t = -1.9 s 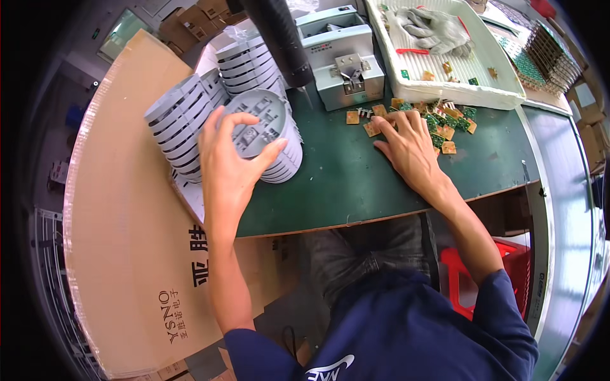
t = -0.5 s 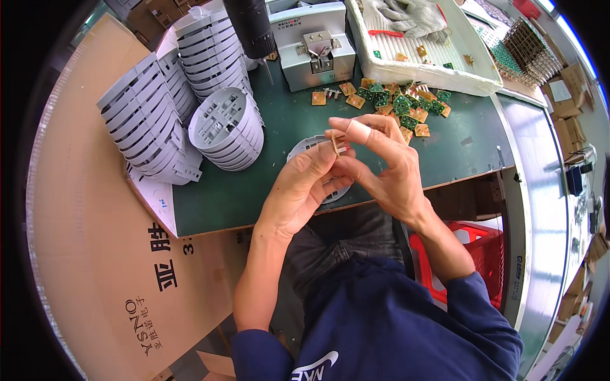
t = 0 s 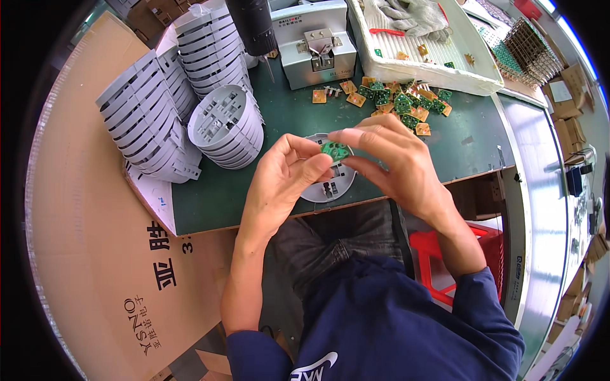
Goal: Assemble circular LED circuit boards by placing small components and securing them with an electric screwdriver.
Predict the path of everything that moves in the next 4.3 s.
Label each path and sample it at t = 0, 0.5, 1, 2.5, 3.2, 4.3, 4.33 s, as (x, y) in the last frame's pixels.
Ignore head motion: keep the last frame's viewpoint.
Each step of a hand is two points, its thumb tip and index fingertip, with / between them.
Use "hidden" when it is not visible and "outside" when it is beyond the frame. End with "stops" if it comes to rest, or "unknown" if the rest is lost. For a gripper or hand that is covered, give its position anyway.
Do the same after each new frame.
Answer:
small green and tan circuit board: (335, 150) (354, 153) (370, 147) (367, 147) (379, 128) (359, 122) (353, 124)
left hand: (326, 158)/(321, 153) (337, 158)/(337, 144) (349, 158)/(351, 147) (357, 161)/(348, 152) (345, 184)/(309, 123) (352, 183)/(313, 126) (354, 184)/(312, 126)
right hand: (349, 165)/(333, 136) (353, 168)/(345, 143) (369, 163)/(353, 140) (362, 166)/(353, 134) (377, 138)/(372, 120) (369, 137)/(365, 110) (365, 137)/(362, 112)

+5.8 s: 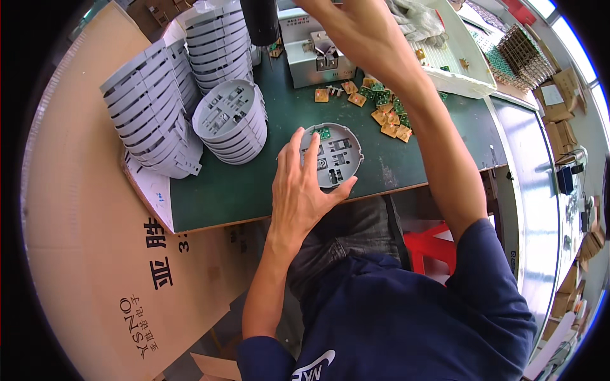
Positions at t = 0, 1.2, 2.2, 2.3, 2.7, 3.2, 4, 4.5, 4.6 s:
small green and tan circuit board: (322, 134) (326, 129) (322, 131) (322, 131) (324, 133) (330, 135) (339, 117) (344, 134) (345, 137)
black electric screwdriver: (259, 17) (309, 23) (354, 30) (351, 29) (306, 30) (290, 29) (264, 30) stops
left hand: (350, 177)/(316, 133) (361, 168)/(322, 129) (352, 175)/(319, 137) (352, 175)/(319, 137) (344, 184)/(302, 117) (344, 188)/(303, 115) (348, 169)/(303, 118) (337, 153)/(324, 140) (339, 154)/(328, 143)
right hand: outside outside outside outside outside (345, 144)/(322, 136) (349, 131)/(328, 104) (344, 151)/(330, 119) (344, 153)/(332, 122)

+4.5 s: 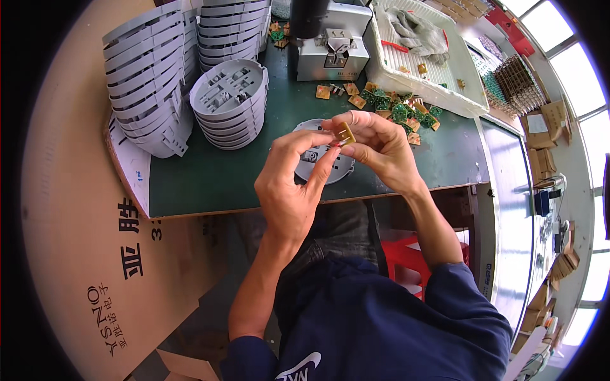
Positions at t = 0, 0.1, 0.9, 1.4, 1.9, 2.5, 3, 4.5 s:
small green and tan circuit board: (344, 133) (344, 136) (337, 139) (337, 142) (338, 143) (329, 126) (328, 131) hidden
black electric screwdriver: (309, 16) (309, 16) (309, 16) (309, 16) (309, 16) (309, 16) (309, 16) (354, 8)
left hand: (334, 151)/(325, 136) (336, 152)/(328, 140) (327, 154)/(319, 146) (332, 158)/(324, 147) (336, 157)/(327, 145) (344, 178)/(311, 125) (346, 176)/(315, 132) unknown
right hand: (341, 150)/(331, 117) (341, 152)/(333, 120) (332, 155)/(328, 124) (334, 158)/(326, 124) (337, 161)/(329, 125) (336, 135)/(332, 116) (338, 134)/(329, 115) outside

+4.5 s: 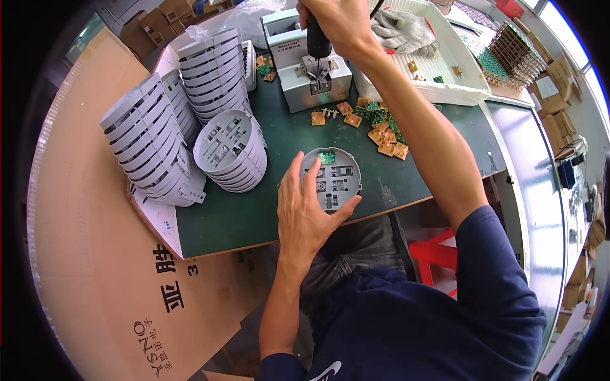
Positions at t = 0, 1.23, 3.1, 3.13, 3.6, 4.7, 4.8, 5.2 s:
round gray plastic housing: hidden (330, 179) (330, 177) (330, 177) (332, 177) (321, 178) (325, 175) (497, 123)
round gray plastic housing: (223, 141) (223, 141) (223, 141) (223, 141) (223, 141) (228, 135) (231, 128) (264, 179)
black electric screwdriver: (318, 30) (328, 73) (325, 93) (323, 94) (313, 100) (245, 53) stops
right hand: outside (293, 11)/(291, 3) (284, 77)/(295, 80) (280, 77)/(291, 77) (276, 86)/(295, 94) (318, 203)/(306, 146) (325, 207)/(309, 165) (515, 133)/(507, 123)

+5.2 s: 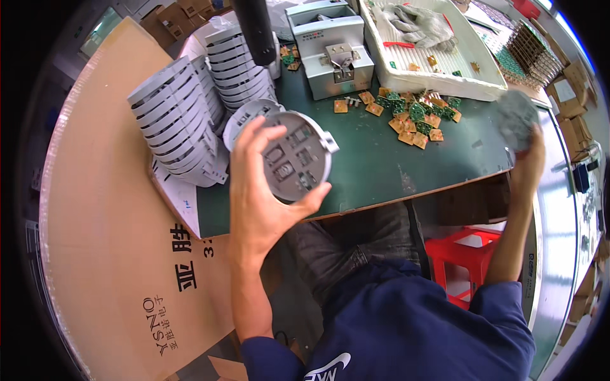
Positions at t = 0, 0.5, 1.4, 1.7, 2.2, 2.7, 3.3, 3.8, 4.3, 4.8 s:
round gray plastic housing: (516, 120) (546, 189) (549, 230) stops
round gray plastic housing: (291, 155) (342, 148) (319, 178) (274, 307) hidden hidden hidden hidden hidden hidden
round gray plastic housing: (250, 122) (250, 122) (250, 122) (250, 122) (250, 122) (257, 125) (269, 149) (293, 167) (300, 166) (303, 171)
small green and tan circuit board: hidden hidden (409, 136) (416, 137) (427, 139) (438, 142) (455, 143) (451, 138) (441, 138) (413, 146)
left hand: (319, 181)/(281, 126) (306, 147)/(342, 119) (268, 178)/(328, 150) (248, 318)/(274, 291) outside/(248, 354) (295, 148)/(252, 125) (294, 172)/(252, 129) (236, 166)/(299, 133) (248, 162)/(305, 134) (256, 172)/(309, 136)
right hand: (533, 131)/(525, 121) (552, 171)/(557, 165) (415, 142)/(424, 133) (435, 127)/(439, 121) (442, 121)/(445, 110) (442, 147)/(442, 132) (460, 141)/(453, 127) (445, 140)/(444, 125) (435, 144)/(438, 127) (412, 156)/(412, 133)

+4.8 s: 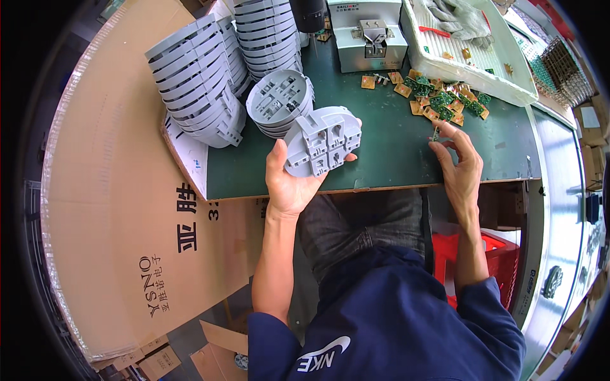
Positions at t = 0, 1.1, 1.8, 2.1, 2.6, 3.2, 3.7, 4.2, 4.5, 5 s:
round gray plastic housing: (320, 142) (304, 181) hidden hidden hidden hidden hidden hidden hidden hidden
round gray plastic housing: (278, 96) (278, 96) (278, 96) (278, 96) (283, 90) (312, 141) (319, 141) (369, 138) (364, 136) (364, 136)
small green and tan circuit board: (436, 134) (428, 131) (429, 132) (430, 132) (427, 136) (426, 133) (429, 131) (417, 133) (409, 141) (406, 140)
left hand: (271, 137)/(330, 107) (274, 209)/(313, 158) (228, 338)/(237, 312) (261, 196)/(247, 162) (310, 109)/(269, 80) (261, 138)/(319, 113) (274, 137)/(328, 110) (392, 163)/(374, 114) (391, 148)/(389, 130) (390, 145)/(391, 136)
right hand: (432, 145)/(436, 121) (428, 140)/(427, 117) (443, 130)/(440, 110) (428, 142)/(427, 120) (426, 146)/(426, 123) (425, 144)/(425, 122) (428, 143)/(429, 119) (409, 147)/(406, 119) (404, 155)/(401, 123) (408, 153)/(397, 126)

